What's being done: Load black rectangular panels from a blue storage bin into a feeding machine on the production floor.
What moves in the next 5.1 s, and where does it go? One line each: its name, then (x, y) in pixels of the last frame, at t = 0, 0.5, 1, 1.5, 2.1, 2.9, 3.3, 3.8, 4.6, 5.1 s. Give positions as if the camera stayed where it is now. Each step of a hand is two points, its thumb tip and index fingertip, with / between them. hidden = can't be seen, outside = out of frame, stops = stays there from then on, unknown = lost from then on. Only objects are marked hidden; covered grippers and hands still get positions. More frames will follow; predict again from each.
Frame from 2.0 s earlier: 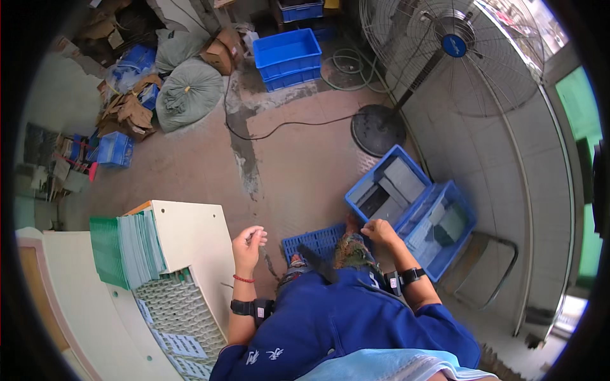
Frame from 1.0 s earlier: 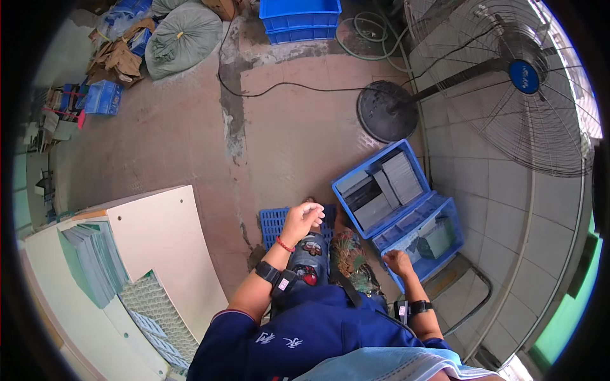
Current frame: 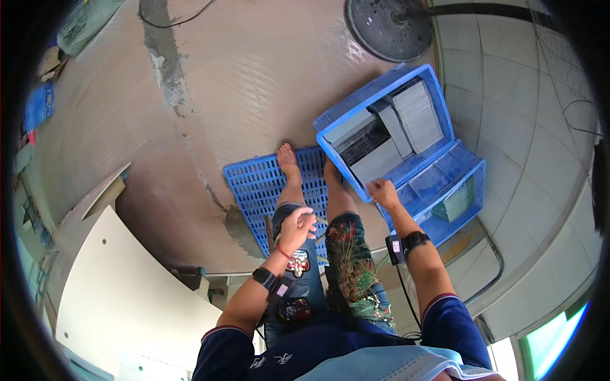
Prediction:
stack of black panels: (365, 145) (365, 145) (365, 145) (365, 145) (366, 141) (369, 139) (371, 144) (393, 150) (342, 165) (348, 169)
left hand: (314, 220)/(313, 214) (308, 224)/(308, 217) (309, 224)/(310, 219) (313, 227)/(313, 221) (312, 229)/(313, 223) (310, 219)/(311, 218) (335, 186)/(335, 184) (341, 176)/(339, 168) (317, 168)/(318, 165) (323, 172)/(324, 168)
right hand: (369, 187)/(371, 191) (358, 160)/(361, 162) (360, 138)/(363, 138) (357, 136)/(360, 138) (368, 119)/(369, 134) (371, 124)/(372, 137) (365, 136)/(372, 143) (387, 161)/(386, 158) (358, 157)/(380, 164) (355, 154)/(377, 154)

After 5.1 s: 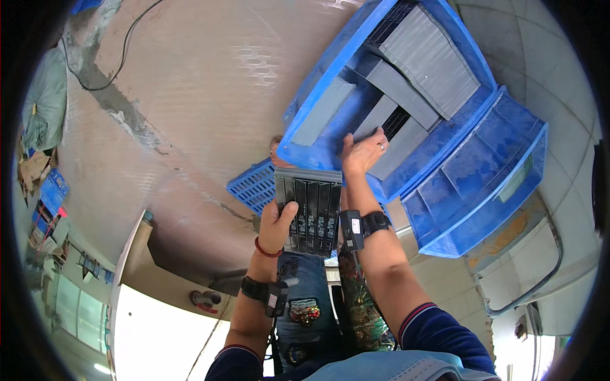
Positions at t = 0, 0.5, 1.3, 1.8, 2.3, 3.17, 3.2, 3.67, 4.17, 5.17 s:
stack of black panels: (310, 211) (293, 196) (299, 177) (297, 172) (302, 169) (300, 169) (301, 169) (299, 170) (305, 187) (295, 298)
stack of black panels: (372, 122) (371, 120) (377, 178) (297, 186) (303, 181) (302, 181) (303, 181) (301, 182) (298, 205) (266, 352)
stack of black panels: hidden hidden (373, 136) (373, 136) (373, 136) (380, 134) (381, 133) (384, 131) (388, 143) (416, 298)
left hand: (293, 205)/(298, 192) (279, 192)/(282, 184) (287, 172)/(289, 164) (260, 186)/(292, 166) (298, 186)/(296, 168) (294, 187)/(293, 169) (295, 187)/(294, 168) (296, 186)/(295, 169) (291, 198)/(294, 176) (233, 320)/(259, 270)
right hand: (354, 140)/(385, 132) (356, 128)/(385, 130) (394, 204)/(401, 177) (318, 209)/(319, 180) (376, 162)/(393, 160) (358, 157)/(393, 150) (357, 156)/(393, 149) (362, 146)/(391, 151) (377, 156)/(393, 156) (417, 247)/(409, 238)

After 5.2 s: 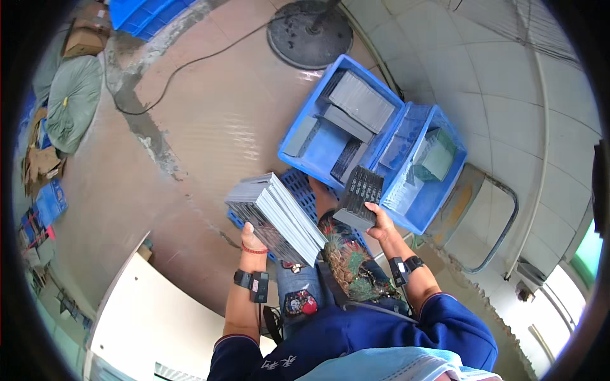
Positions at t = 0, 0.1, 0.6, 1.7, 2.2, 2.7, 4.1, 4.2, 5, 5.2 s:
stack of black panels: (287, 214) (281, 234) (257, 323) outside outside outside outside outside hidden hidden
stack of black panels: (270, 222) (266, 247) (254, 348) outside outside outside outside outside hidden hidden
stack of black panels: (359, 197) (359, 206) (370, 223) hidden outside outside outside outside hidden hidden
right hand: (368, 205)/(362, 205) (369, 206)/(363, 207) (380, 201)/(368, 196) (158, 340)/(156, 320) outside outside outside/(170, 380) outside/(170, 379) (294, 233)/(299, 235) (375, 208)/(379, 215)

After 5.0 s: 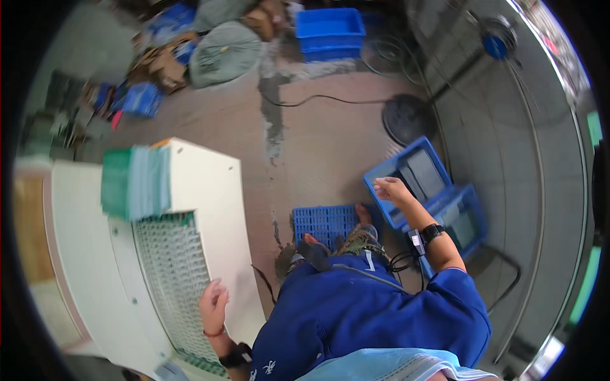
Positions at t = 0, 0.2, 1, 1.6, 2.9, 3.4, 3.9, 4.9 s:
stack of black panels: hidden (402, 209) (402, 209) (400, 209) (405, 214) (367, 187) (359, 187) (353, 186)
left hand: (220, 294)/(215, 283) (259, 240)/(258, 229) (354, 206)/(354, 204) (338, 207)/(338, 207) (345, 204)/(346, 205) (360, 201)/(359, 200) (351, 201)/(351, 202) (343, 205)/(341, 201)
right hand: (375, 185)/(376, 190) (413, 217)/(413, 223) (391, 217)/(391, 224) (389, 218)/(397, 227) (403, 225)/(404, 231) (366, 214)/(365, 215) (359, 211)/(360, 215) (406, 199)/(412, 188)

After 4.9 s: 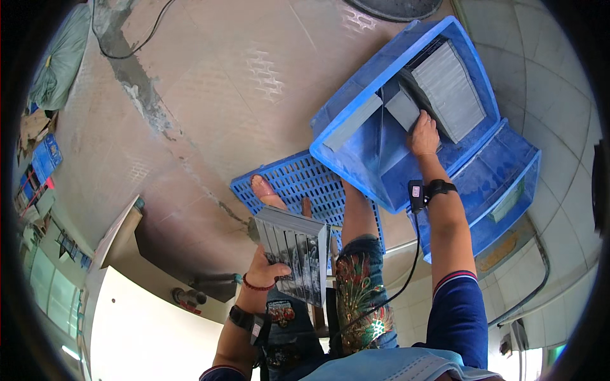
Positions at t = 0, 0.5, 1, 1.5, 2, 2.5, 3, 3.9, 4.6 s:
stack of black panels: (294, 255) (301, 260) (300, 260) (300, 260) (298, 259) (296, 259) (299, 257) (301, 276) (190, 380)
stack of long black panels: (404, 109) (398, 120) (397, 113) (402, 119) (397, 115) (403, 130) (397, 124) (394, 262) outside
left hand: (289, 274)/(285, 232) (295, 280)/(287, 231) (295, 278)/(289, 233) (296, 275)/(295, 238) (293, 273)/(291, 236) (292, 274)/(287, 234) (291, 276)/(286, 236) outside/(251, 339) outside
right hand: (417, 134)/(426, 113) (392, 134)/(415, 128) (381, 134)/(419, 125) (395, 131)/(423, 125) (388, 137)/(418, 125) (395, 151)/(420, 140) (386, 145)/(410, 138) (402, 259)/(427, 229) unknown

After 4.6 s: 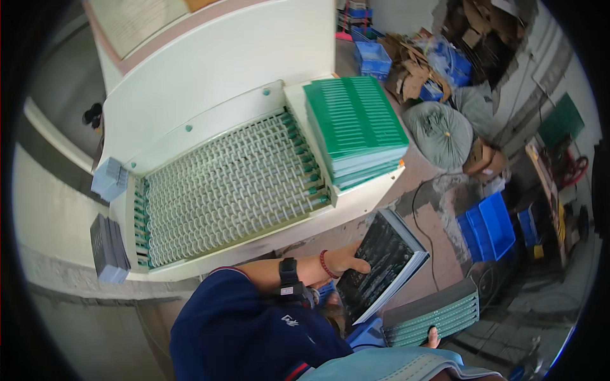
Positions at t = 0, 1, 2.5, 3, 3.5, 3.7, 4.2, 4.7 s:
stack of black panels: (379, 267) (121, 244) (130, 232) (157, 218) (157, 218) (157, 218) (157, 218) hidden
stack of long black panels: (432, 317) (355, 222) (197, 196) (100, 226) (84, 246) (97, 237) (87, 244) (105, 235)
left hand: (368, 275)/(390, 254) (85, 258)/(92, 250) (95, 268)/(95, 262) (93, 279)/(82, 261) (93, 289)/(83, 259) unknown
right hand: (433, 329)/(439, 317) (345, 228)/(346, 210) (198, 191)/(204, 185) (92, 217)/(100, 213) (83, 233)/(95, 234) (87, 231)/(104, 228) (91, 227)/(103, 229) (103, 219)/(110, 221)

